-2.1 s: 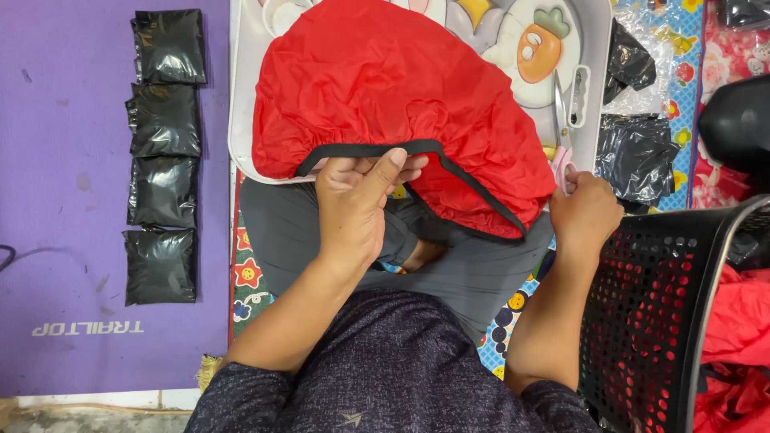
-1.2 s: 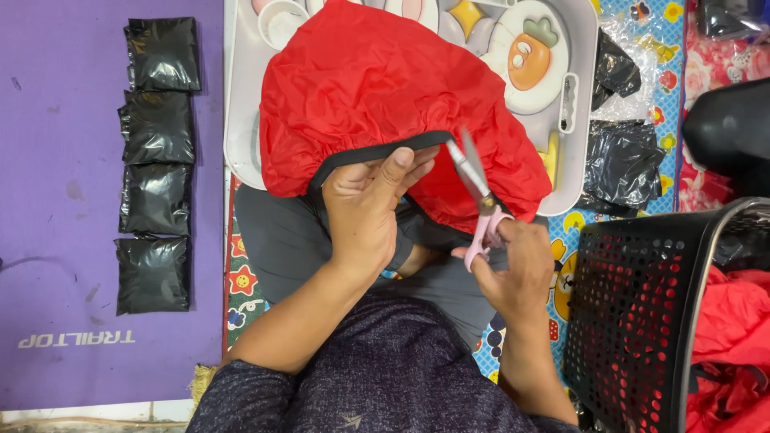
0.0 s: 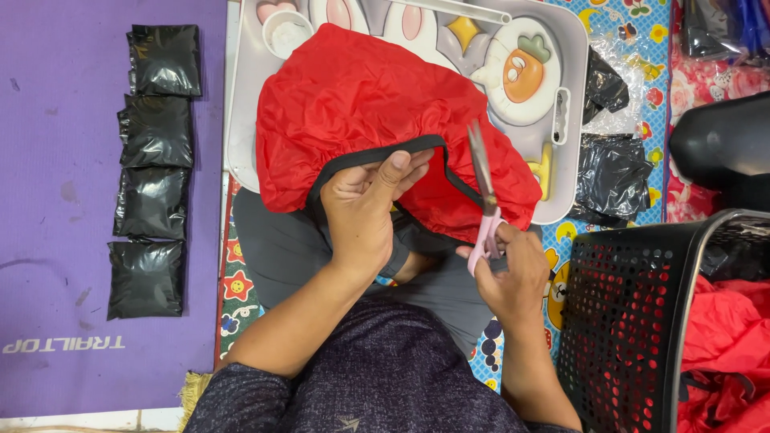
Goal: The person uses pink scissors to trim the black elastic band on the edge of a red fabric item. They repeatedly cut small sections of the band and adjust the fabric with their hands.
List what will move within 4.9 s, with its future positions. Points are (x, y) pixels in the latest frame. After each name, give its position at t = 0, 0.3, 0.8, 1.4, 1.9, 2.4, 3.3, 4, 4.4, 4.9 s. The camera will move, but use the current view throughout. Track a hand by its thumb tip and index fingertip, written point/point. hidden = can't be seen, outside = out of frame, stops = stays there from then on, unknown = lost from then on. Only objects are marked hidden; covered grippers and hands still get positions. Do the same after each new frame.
pink-handled scissors: (490, 202) (470, 208) (468, 214) (462, 216) (463, 213) (470, 208) (466, 212) (508, 164) (470, 109) (465, 74)
left hand: (405, 156)/(409, 151) (405, 158)/(405, 149) (392, 159)/(393, 150) (388, 154)/(389, 144) (385, 155)/(390, 147) (383, 155)/(386, 153) (388, 156)/(388, 150) (396, 162)/(395, 155) (404, 187)/(389, 202) (405, 142)/(415, 139)
right hand: (464, 243)/(488, 230) (467, 249)/(483, 233) (472, 250)/(482, 236) (467, 255)/(475, 243) (474, 252)/(479, 240) (488, 241)/(491, 232) (476, 251)/(482, 236) (447, 199)/(475, 188) (430, 154)/(450, 148) (434, 139)/(453, 124)

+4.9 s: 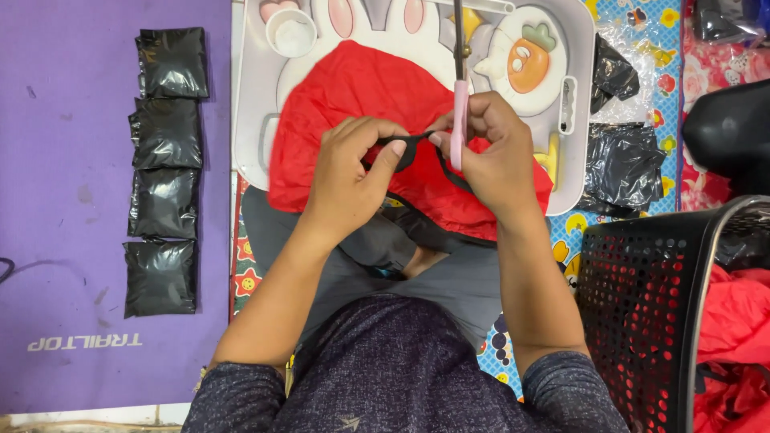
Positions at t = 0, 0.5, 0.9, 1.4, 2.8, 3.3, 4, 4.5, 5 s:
pink-handled scissors: (461, 70) (460, 183) (452, 192) (459, 192) (484, 204) (494, 207) (460, 204) (456, 205) (476, 202)
left hand: (401, 141)/(411, 137) (389, 128)/(397, 123) (399, 135)/(405, 129) (398, 133)/(408, 125) (393, 137)/(406, 138) (385, 128)/(395, 126) (394, 139)/(396, 133) (391, 140)/(393, 135) (394, 145)/(390, 125)
right hand: (432, 137)/(451, 121) (446, 234)/(465, 218) (450, 238)/(464, 221) (453, 237)/(467, 226) (505, 247)/(507, 232) (497, 255)/(506, 230) (464, 249)/(473, 229) (461, 251)/(467, 232) (467, 250)/(480, 235)

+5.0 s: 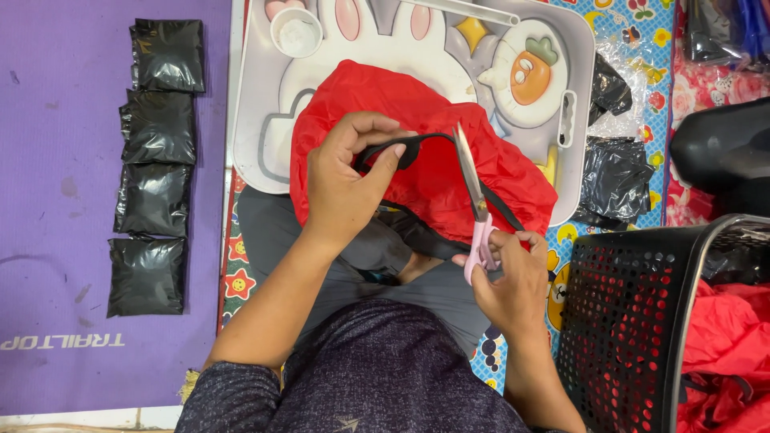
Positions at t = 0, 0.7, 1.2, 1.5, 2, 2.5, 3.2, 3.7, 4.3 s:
red fabric cover with black elastic band: (414, 126) (423, 140) (415, 139) (419, 141) (426, 148) (413, 159) (435, 195) (437, 203) (446, 204)
pink-handled scissors: (480, 207) (574, 120) (549, 112) (543, 115) (556, 121) stops
left hand: (404, 148)/(401, 127) (383, 163)/(412, 154) (394, 177)/(393, 184) (389, 184)/(388, 189) (386, 185)/(382, 197) (339, 174)/(340, 190) (386, 198)/(391, 204) (420, 220)/(424, 215) (379, 191)/(370, 204)
right hand: (469, 255)/(483, 240) (557, 174)/(585, 160) (549, 154)/(563, 151) (535, 165)/(558, 152) (463, 206)/(461, 207) (527, 226)/(520, 231) (466, 247)/(495, 220) (464, 222)/(459, 227) (507, 226)/(494, 228)

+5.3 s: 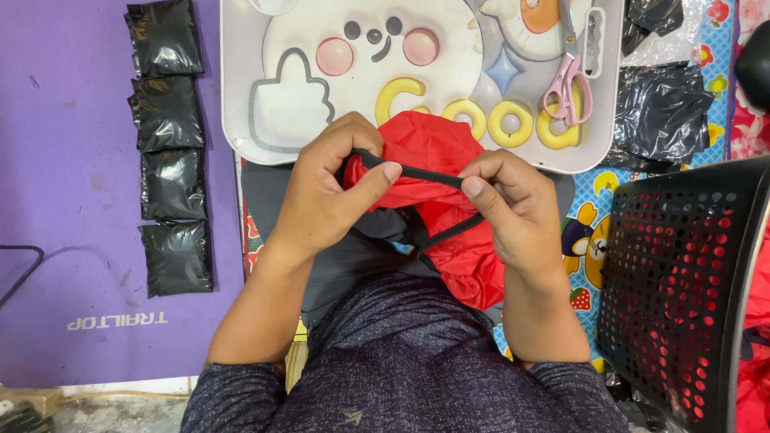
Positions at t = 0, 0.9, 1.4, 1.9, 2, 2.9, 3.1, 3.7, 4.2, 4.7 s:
red fabric cover with black elastic band: (439, 192) (433, 186) (431, 183) (431, 161) (428, 152) (435, 150) (436, 150) (442, 153) (452, 148) (462, 145)
left hand: (397, 164)/(378, 172) (394, 142)/(400, 167) (394, 144)/(391, 165) (416, 165)/(420, 167) (410, 158)/(416, 163) (427, 170)/(419, 159) (423, 167)/(416, 158) (429, 176)/(423, 167) (433, 170)/(418, 155) (428, 162)/(403, 162)
right hand: (466, 181)/(457, 184) (470, 151)/(461, 168) (460, 163)/(454, 176) (446, 166)/(443, 188) (428, 178)/(437, 169) (449, 158)/(453, 163) (467, 156)/(466, 159) (465, 150)/(463, 157) (459, 160)/(458, 164) (478, 159)/(471, 160)

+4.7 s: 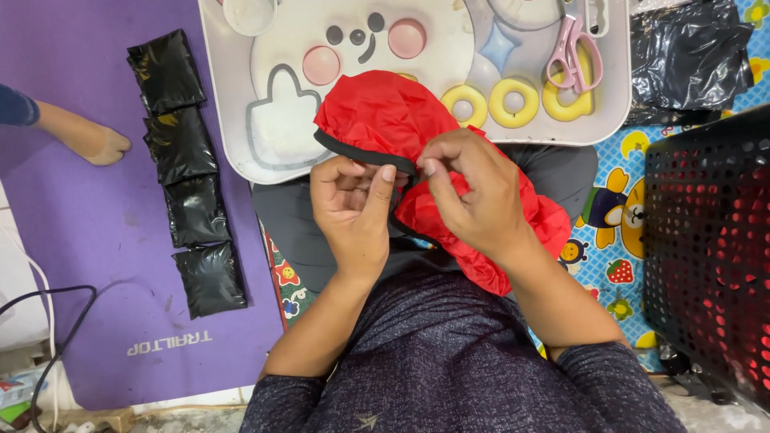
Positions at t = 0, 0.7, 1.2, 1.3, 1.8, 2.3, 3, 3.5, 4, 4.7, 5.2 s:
red fabric cover with black elastic band: (415, 144) (409, 144) (411, 145) (411, 146) (419, 160) (423, 181) (417, 179) (401, 190) stops
pink-handled scissors: (570, 12) (570, 12) (570, 12) (570, 12) (570, 12) (565, 8) (507, 176) (471, 186) (472, 181) (471, 180) (479, 172)
left hand: (387, 166)/(361, 169) (396, 171)/(360, 154) (399, 171)/(371, 162) (398, 170)/(372, 161) (391, 167)/(384, 154) (362, 152)/(337, 129) (365, 151)/(345, 127) (364, 152)/(343, 131) (362, 154)/(342, 130) (358, 151)/(335, 130) (357, 155)/(334, 134)
right hand: (431, 158)/(424, 159) (416, 157)/(410, 153) (412, 159)/(409, 164) (412, 157)/(407, 164) (424, 161)/(424, 161) (545, 73)/(568, 62) (505, 229)/(510, 205) (465, 236)/(481, 210) (470, 226)/(484, 205) (472, 227)/(485, 204) (481, 215)/(496, 198)

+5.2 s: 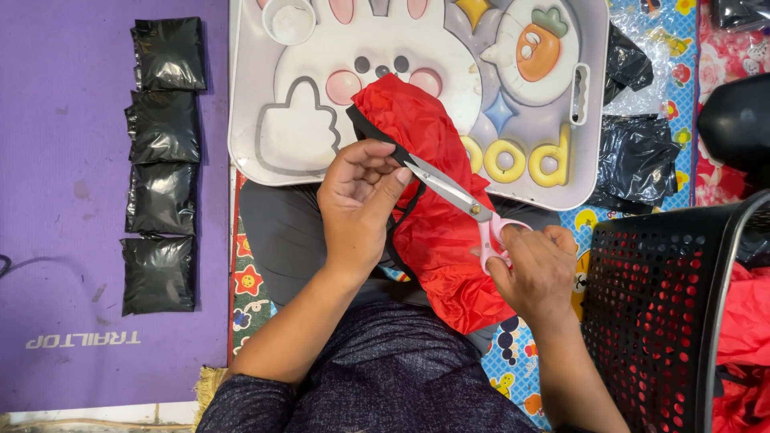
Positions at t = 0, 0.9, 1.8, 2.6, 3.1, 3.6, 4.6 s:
pink-handled scissors: (478, 210) (495, 220) (486, 213) (483, 217) stops
right hand: (486, 245)/(501, 233) (496, 261)/(501, 242) (492, 244)/(508, 234) (494, 249)/(502, 235) (491, 254)/(499, 240) stops

